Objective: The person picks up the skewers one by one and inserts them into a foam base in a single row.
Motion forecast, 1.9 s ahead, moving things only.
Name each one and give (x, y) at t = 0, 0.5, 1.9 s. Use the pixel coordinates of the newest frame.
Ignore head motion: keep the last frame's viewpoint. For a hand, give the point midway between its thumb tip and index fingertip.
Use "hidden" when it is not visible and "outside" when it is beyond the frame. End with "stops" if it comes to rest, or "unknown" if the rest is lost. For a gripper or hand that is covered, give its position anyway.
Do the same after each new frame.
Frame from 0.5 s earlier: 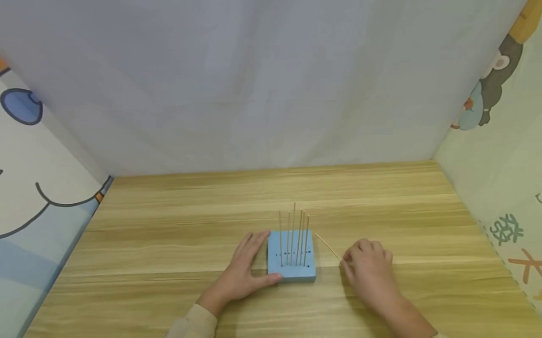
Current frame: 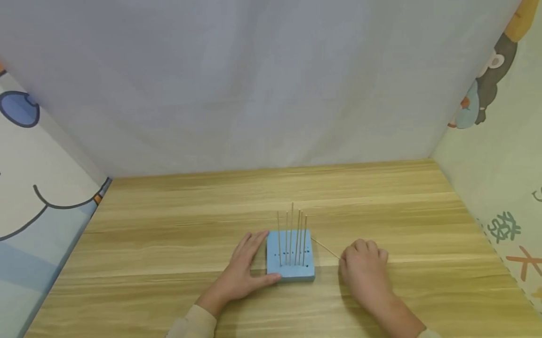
thin bamboo skewer: (346, 262) (345, 236) (305, 241)
right hand: (336, 255) (334, 234) (302, 242)

